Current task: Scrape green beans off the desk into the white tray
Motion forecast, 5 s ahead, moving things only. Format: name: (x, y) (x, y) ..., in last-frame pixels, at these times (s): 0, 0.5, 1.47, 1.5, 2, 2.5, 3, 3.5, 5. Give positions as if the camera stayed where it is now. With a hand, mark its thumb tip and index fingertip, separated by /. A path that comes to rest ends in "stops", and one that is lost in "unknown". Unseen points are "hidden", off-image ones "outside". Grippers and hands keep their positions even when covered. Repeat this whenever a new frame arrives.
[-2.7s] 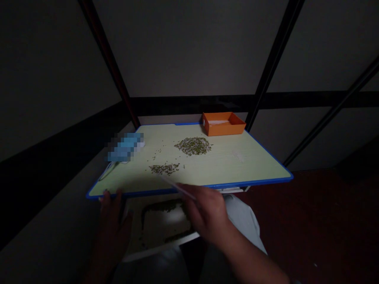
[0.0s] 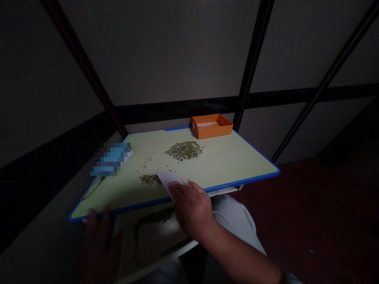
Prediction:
white plastic scraper: (172, 184) (171, 184) (184, 177) (184, 177) (212, 159) (196, 163) (187, 166) (189, 172) (195, 170)
right hand: (177, 196)/(167, 187) (176, 197)/(165, 188) (187, 191)/(178, 179) (188, 190)/(179, 178) (217, 168)/(211, 157) (206, 164)/(201, 165) (196, 165)/(194, 169) (199, 170)/(198, 175) (204, 167)/(204, 172)

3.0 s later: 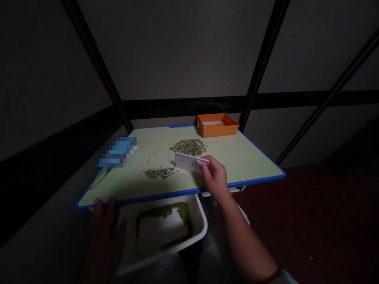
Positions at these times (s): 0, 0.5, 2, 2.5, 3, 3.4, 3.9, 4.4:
white plastic scraper: (191, 163) (193, 169) (199, 167) (193, 173) (192, 180) (186, 185) (167, 202) (165, 195)
right hand: (200, 162)/(198, 166) (203, 167)/(202, 172) (209, 165)/(208, 170) (202, 168)/(201, 174) (200, 174)/(200, 180) (195, 180)/(195, 186) (183, 209)/(171, 206) (170, 210)/(160, 202)

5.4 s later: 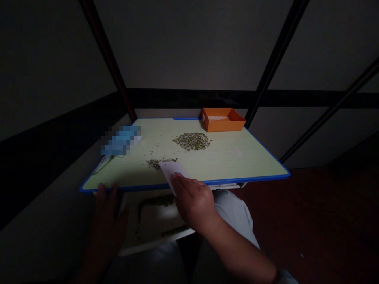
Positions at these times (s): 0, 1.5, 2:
white plastic scraper: (174, 174) (198, 159) (227, 149)
right hand: (180, 190)/(169, 179) (202, 170)/(195, 159) (231, 158)/(227, 149)

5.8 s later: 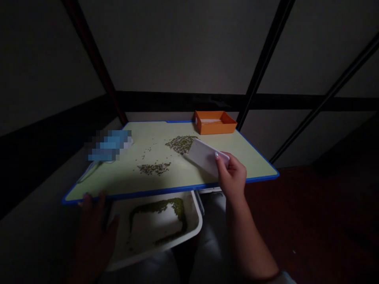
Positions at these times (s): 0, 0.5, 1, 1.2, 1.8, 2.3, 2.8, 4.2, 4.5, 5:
white plastic scraper: (207, 157) (177, 167) (154, 169) (161, 167) (196, 161) (188, 169) (186, 168) (184, 161) stops
right hand: (216, 156)/(212, 156) (185, 170)/(179, 168) (160, 181)/(153, 172) (167, 179)/(160, 168) (206, 157)/(204, 161) (197, 163)/(197, 168) (195, 167)/(191, 170) (192, 153)/(193, 157) (195, 154)/(196, 159) (196, 155)/(196, 160)

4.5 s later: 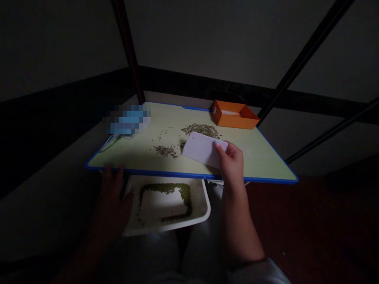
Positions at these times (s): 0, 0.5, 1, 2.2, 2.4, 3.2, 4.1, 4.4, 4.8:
white plastic scraper: (204, 150) (205, 150) (202, 151) (200, 154) (201, 153) (215, 144) (202, 151) (197, 151) (193, 151)
left hand: (133, 186)/(119, 169) (133, 186)/(119, 169) (133, 187)/(120, 169) (133, 187)/(120, 169) (134, 188)/(120, 168) (135, 194)/(120, 169) (130, 189)/(118, 170) stops
right hand: (215, 143)/(214, 148) (217, 144)/(215, 149) (214, 145)/(212, 150) (211, 145)/(209, 151) (212, 146)/(210, 152) (228, 142)/(227, 144) (214, 144)/(213, 149) (207, 145)/(207, 150) (203, 145)/(203, 151)

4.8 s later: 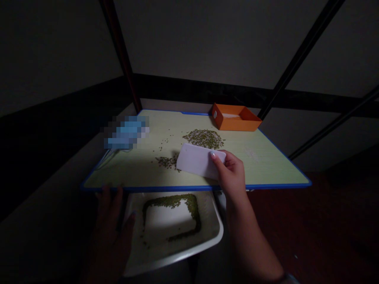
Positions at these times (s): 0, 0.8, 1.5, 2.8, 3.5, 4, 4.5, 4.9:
white plastic scraper: (200, 161) (199, 166) (199, 166) (190, 173) (199, 169) (204, 163) (200, 169) (202, 167)
right hand: (211, 154)/(210, 160) (210, 158)/(210, 165) (211, 158)/(210, 165) (202, 165)/(200, 173) (210, 162)/(211, 169) (216, 157)/(218, 163) (212, 161)/(214, 168) (213, 160)/(214, 167)

